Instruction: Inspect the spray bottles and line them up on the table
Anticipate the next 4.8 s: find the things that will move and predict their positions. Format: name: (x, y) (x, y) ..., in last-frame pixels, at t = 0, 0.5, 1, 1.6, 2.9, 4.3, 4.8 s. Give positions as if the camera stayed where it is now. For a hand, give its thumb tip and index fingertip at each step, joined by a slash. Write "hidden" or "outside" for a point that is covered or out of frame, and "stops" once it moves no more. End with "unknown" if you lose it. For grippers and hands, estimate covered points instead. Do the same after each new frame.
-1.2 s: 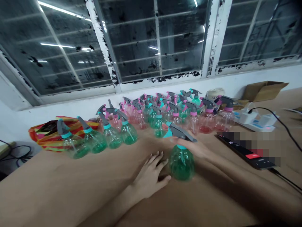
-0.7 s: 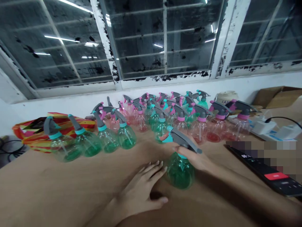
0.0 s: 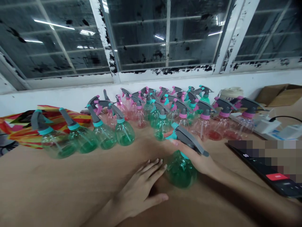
left hand: (167, 199)/(168, 168) (166, 192)/(168, 168) (165, 187)/(167, 168) (163, 187)/(167, 169) stops
right hand: (173, 142)/(169, 139) (173, 145)/(171, 145) (174, 142)/(173, 143) (177, 144)/(172, 138) (177, 145)/(172, 139) (174, 148)/(171, 142) (175, 147)/(173, 145)

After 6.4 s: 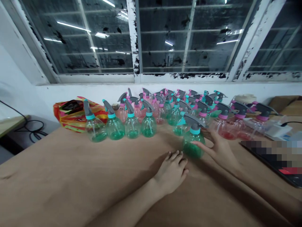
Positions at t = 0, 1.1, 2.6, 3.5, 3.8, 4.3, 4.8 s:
green spray bottle with grey and teal trigger: (193, 139) (165, 122) stops
green spray bottle with grey and teal trigger: (180, 122) (180, 122) (193, 140) (199, 143) (196, 143) (198, 144) (198, 144)
left hand: (188, 170)/(188, 162) (181, 161)/(182, 155) (180, 160)/(181, 154) stops
right hand: (194, 142)/(198, 130) (160, 125)/(168, 117) (193, 139)/(198, 125) (191, 130)/(187, 124) (188, 128)/(188, 128) (191, 131)/(185, 125) (192, 130)/(187, 127)

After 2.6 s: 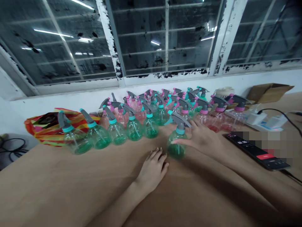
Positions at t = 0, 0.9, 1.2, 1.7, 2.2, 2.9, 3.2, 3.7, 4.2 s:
green spray bottle with grey and teal trigger: (177, 140) (180, 144) (178, 144) (180, 144) stops
right hand: (174, 140)/(180, 125) (170, 133)/(166, 126) (167, 131)/(168, 130) (169, 133)/(164, 128) (170, 132)/(166, 130) (173, 131)/(170, 129) (172, 131)/(169, 128) (174, 132)/(173, 131) (173, 131)/(171, 128)

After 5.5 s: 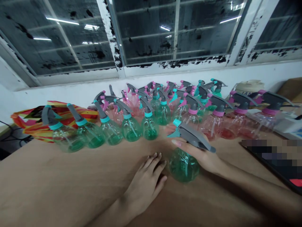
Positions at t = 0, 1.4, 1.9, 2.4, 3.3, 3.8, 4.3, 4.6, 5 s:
green spray bottle with grey and teal trigger: (185, 156) (186, 165) (170, 128) (169, 124) stops
pink spray bottle with grey and pink trigger: (191, 120) (191, 120) (191, 120) (191, 120) (192, 134) (227, 191) (222, 182) (217, 177) (210, 173)
left hand: (166, 176)/(167, 163) (165, 176)/(166, 163) (166, 175)/(167, 164) (166, 176)/(167, 164) (165, 174)/(166, 162) (165, 173)/(166, 160) (165, 175)/(166, 162) (170, 184)/(174, 171) (171, 186)/(174, 171)
right hand: (175, 143)/(171, 134) (187, 171)/(195, 154) (168, 126)/(176, 120) (167, 123)/(174, 114) (189, 132)/(201, 126) (225, 173)/(221, 143) (209, 155)/(206, 154) (194, 154)/(193, 146) (195, 148)/(193, 147)

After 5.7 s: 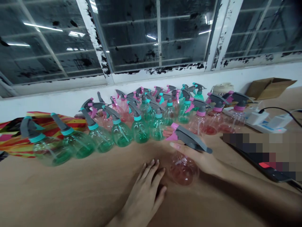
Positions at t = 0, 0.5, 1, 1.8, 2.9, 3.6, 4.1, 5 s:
pink spray bottle with grey and pink trigger: (184, 161) (178, 159) (181, 155) (181, 154) (182, 156) (185, 155) (185, 154) (186, 157)
right hand: (172, 147)/(167, 134) (168, 143)/(167, 142) (169, 141)/(165, 136) (168, 143)/(171, 143) (173, 142)/(172, 141) (172, 144)/(167, 133) (173, 143)/(168, 136) (173, 151)/(170, 136)

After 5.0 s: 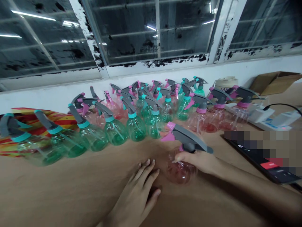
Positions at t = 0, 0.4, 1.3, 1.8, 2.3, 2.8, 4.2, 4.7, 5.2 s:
pink spray bottle with grey and pink trigger: (183, 160) (181, 165) (178, 129) (175, 123) (174, 120) stops
pink spray bottle with grey and pink trigger: (198, 120) (198, 120) (198, 120) (198, 120) (198, 120) (198, 120) (197, 188) (179, 175) (174, 162)
left hand: (158, 189)/(159, 171) (158, 191)/(160, 173) (158, 188)/(160, 172) (158, 188)/(159, 172) (158, 188)/(160, 172) (161, 189)/(161, 171) (165, 194)/(161, 172) (165, 197)/(161, 174) (163, 191)/(162, 172)
right hand: (169, 153)/(166, 136) (177, 163)/(174, 136) (179, 131)/(181, 122) (173, 124)/(179, 116) (174, 123)/(179, 112) (199, 117)/(209, 110) (198, 172)/(192, 125) (174, 153)/(168, 149) (171, 148)/(176, 151)

